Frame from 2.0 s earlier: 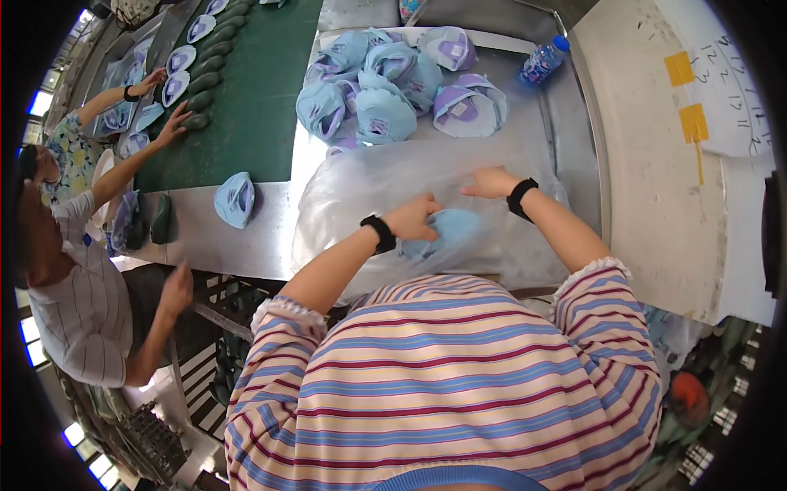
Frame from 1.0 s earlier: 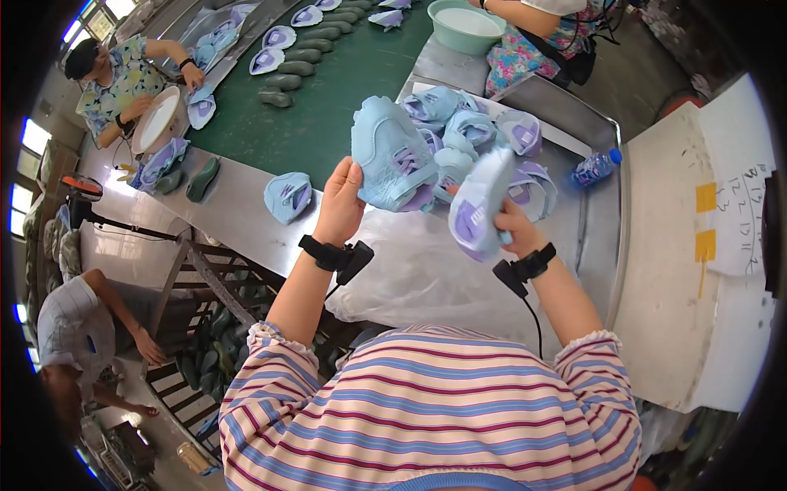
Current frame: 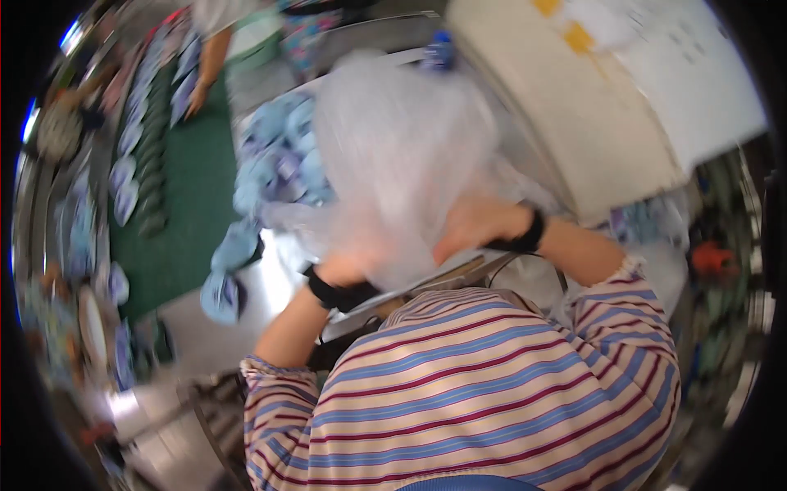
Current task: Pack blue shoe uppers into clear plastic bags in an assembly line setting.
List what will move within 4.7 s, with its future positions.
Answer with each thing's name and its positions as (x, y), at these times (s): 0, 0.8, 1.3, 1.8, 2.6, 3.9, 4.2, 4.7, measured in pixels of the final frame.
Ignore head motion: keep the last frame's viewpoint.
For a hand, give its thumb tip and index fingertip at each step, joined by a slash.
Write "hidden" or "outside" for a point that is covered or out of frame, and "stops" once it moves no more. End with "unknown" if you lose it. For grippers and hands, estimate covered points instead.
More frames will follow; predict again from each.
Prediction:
empty clear plastic bag: (400, 166) (633, 310) (620, 303) (630, 276) (639, 375) stops
green woven sack: hidden hidden hidden hidden (531, 412) (524, 414) (513, 415) (526, 417)
left hand: (384, 247)/(383, 214) (597, 293)/(620, 276) (605, 268)/(615, 255) (643, 254)/(649, 242) (546, 368)/(547, 372) (522, 403)/(527, 406) (518, 394)/(514, 395) (532, 403)/(532, 401)
right hand: (433, 262)/(403, 173) (615, 375)/(627, 348) (602, 334)/(596, 329) (649, 248)/(649, 247) (512, 448)/(513, 451) (493, 436)/(489, 436) (514, 416)/(511, 413) (534, 425)/(533, 424)

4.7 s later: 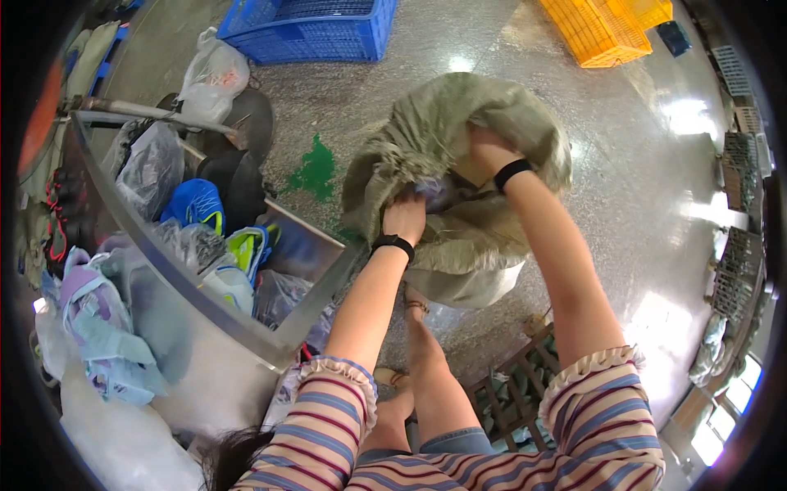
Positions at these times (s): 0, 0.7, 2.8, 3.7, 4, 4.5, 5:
green woven sack: (457, 184) (429, 199) hidden hidden hidden hidden hidden
knotted clear bag of blue shoe uppers: hidden hidden (229, 490) outside stops
left hand: (419, 205)/(418, 198) (396, 231)/(385, 215) unknown
right hand: (470, 150)/(470, 145) (451, 233)/(450, 226) unknown

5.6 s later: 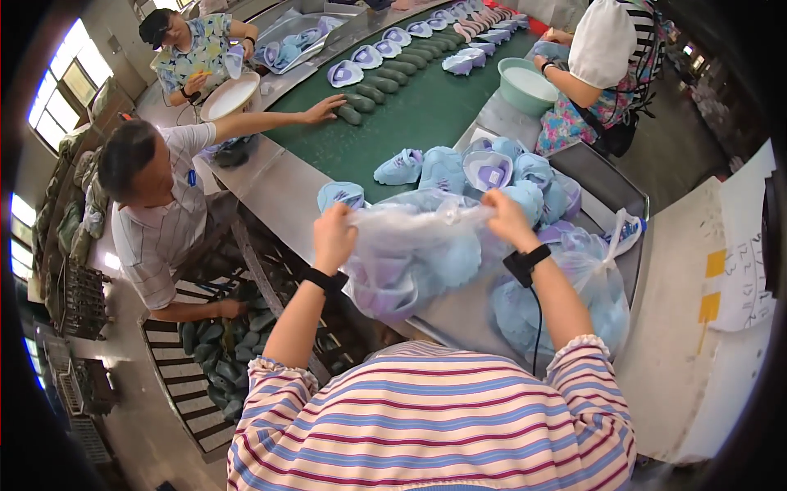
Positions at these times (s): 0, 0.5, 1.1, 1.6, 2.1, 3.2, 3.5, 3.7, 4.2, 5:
clear bag of purple and blue shoe uppers: (412, 255) (413, 257) (414, 221) (427, 232) (415, 249) (399, 246) (401, 239) (416, 244) (424, 248) (405, 243)
stack of blue shoe uppers: hidden hidden hidden hidden hidden (368, 208) (368, 208) (382, 219) (377, 181) (365, 158)
left hand: (358, 222)/(353, 216) (405, 178)/(416, 177) (430, 245)/(447, 226) (375, 298)/(385, 298) (344, 291)/(338, 274) (300, 232)/(301, 228) (385, 247)/(408, 213) (392, 247)/(415, 223) (333, 196)/(358, 183) (347, 179)/(363, 170)
right hand: (482, 213)/(480, 206) (460, 234)/(461, 230) (474, 175)/(473, 179) (478, 226)/(473, 222) (496, 284)/(484, 272) (430, 182)/(427, 184) (421, 178)/(415, 168) (457, 189)/(464, 190) (497, 182)/(494, 177) (413, 242)/(410, 234)

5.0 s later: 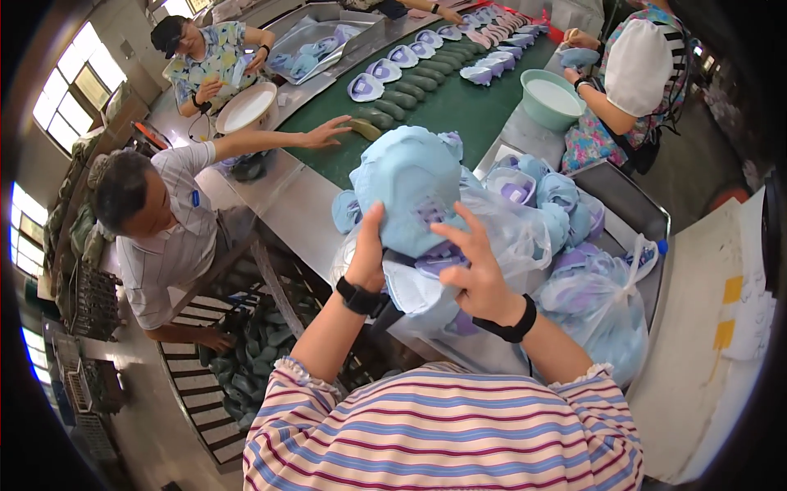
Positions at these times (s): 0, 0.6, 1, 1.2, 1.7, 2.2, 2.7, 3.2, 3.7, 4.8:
clear bag of purple and blue shoe uppers: (473, 258) (473, 258) (473, 258) (473, 258) (473, 258) (473, 258) (473, 258) (473, 258) (424, 256) (437, 259)
stack of blue shoe uppers: (409, 190) (369, 176) (412, 163) (404, 170) (433, 163) (417, 133) (482, 178) stops
blue shoe upper: hidden hidden hidden hidden (455, 231) (479, 221) (512, 189) (325, 86) (319, 115) hidden
left hand: (385, 206)/(399, 193) (358, 197)/(362, 179) (406, 190)/(391, 170) (379, 185)/(392, 176) (402, 181)/(420, 167) (378, 158)/(422, 147) (485, 179)/(482, 172) (337, 104)/(337, 105) (376, 300)/(368, 260) (410, 283)/(412, 255)
right hand: (453, 274)/(452, 268) (490, 223)/(496, 197) (428, 216)/(452, 150) (460, 215)/(481, 170) (443, 248)/(466, 196) (477, 257)/(497, 238) (501, 187)/(515, 163) (476, 254)/(472, 230) (455, 271)/(447, 259) (457, 265)/(448, 268)

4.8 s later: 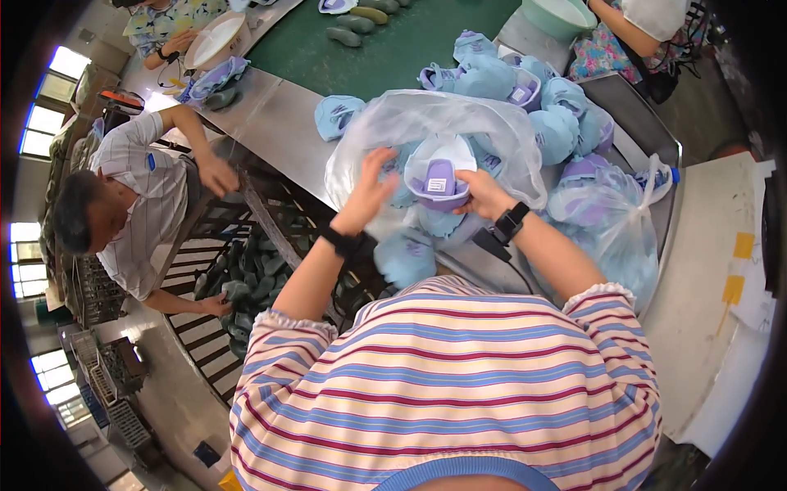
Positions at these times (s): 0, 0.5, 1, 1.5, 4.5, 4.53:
blue shoe upper: (440, 174) (493, 173) (412, 179) hidden hidden hidden
blue shoe upper: (406, 260) hidden hidden hidden (365, 239) (366, 241)
left hand: (402, 195)/(401, 163) (395, 245)/(404, 230) (405, 174)/(396, 148) (257, 121)/(238, 124) (358, 297)/(351, 304) (352, 297)/(343, 306)
right hand: (454, 172)/(444, 176) (491, 174)/(472, 180) (484, 171)/(456, 178) (465, 253)/(454, 228) (525, 326)/(539, 309) (523, 328)/(537, 309)

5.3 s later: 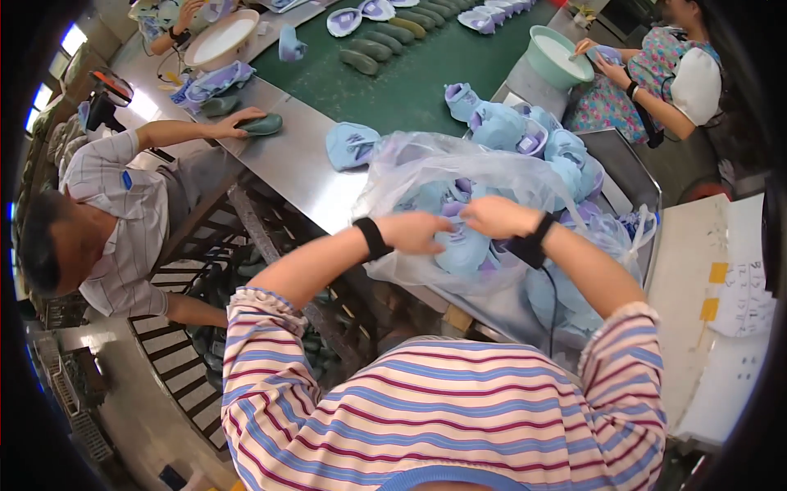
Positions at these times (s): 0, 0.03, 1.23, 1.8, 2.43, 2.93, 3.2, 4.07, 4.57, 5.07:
clear bag of purple and blue shoe uppers: (455, 211) (455, 211) (467, 225) (488, 233) (475, 219) (470, 222) (464, 220) (468, 228) (468, 228) (480, 232)
blue shoe upper: hidden hidden (521, 178) (516, 130) (482, 174) (637, 284) (707, 251) hidden hidden hidden
blue shoe upper: hidden hidden hidden hidden hidden hidden hidden (538, 137) (434, 83) (300, 50)
left hand: (434, 213)/(443, 205) (430, 224)/(439, 208) (443, 233)/(454, 233) (407, 171)/(409, 166) (444, 219)/(444, 213) (407, 215)/(412, 209) (408, 199)/(407, 195) (487, 117)/(494, 113) (406, 65)/(404, 71) (276, 41)/(276, 46)
right hand: (473, 223)/(469, 216) (468, 213)/(464, 205) (532, 195)/(554, 152) (537, 147)/(533, 139) (493, 179)/(490, 171) (652, 273)/(637, 232) (730, 261)/(720, 197) outside/(684, 22) (497, 107)/(497, 86) (532, 219)/(525, 195)

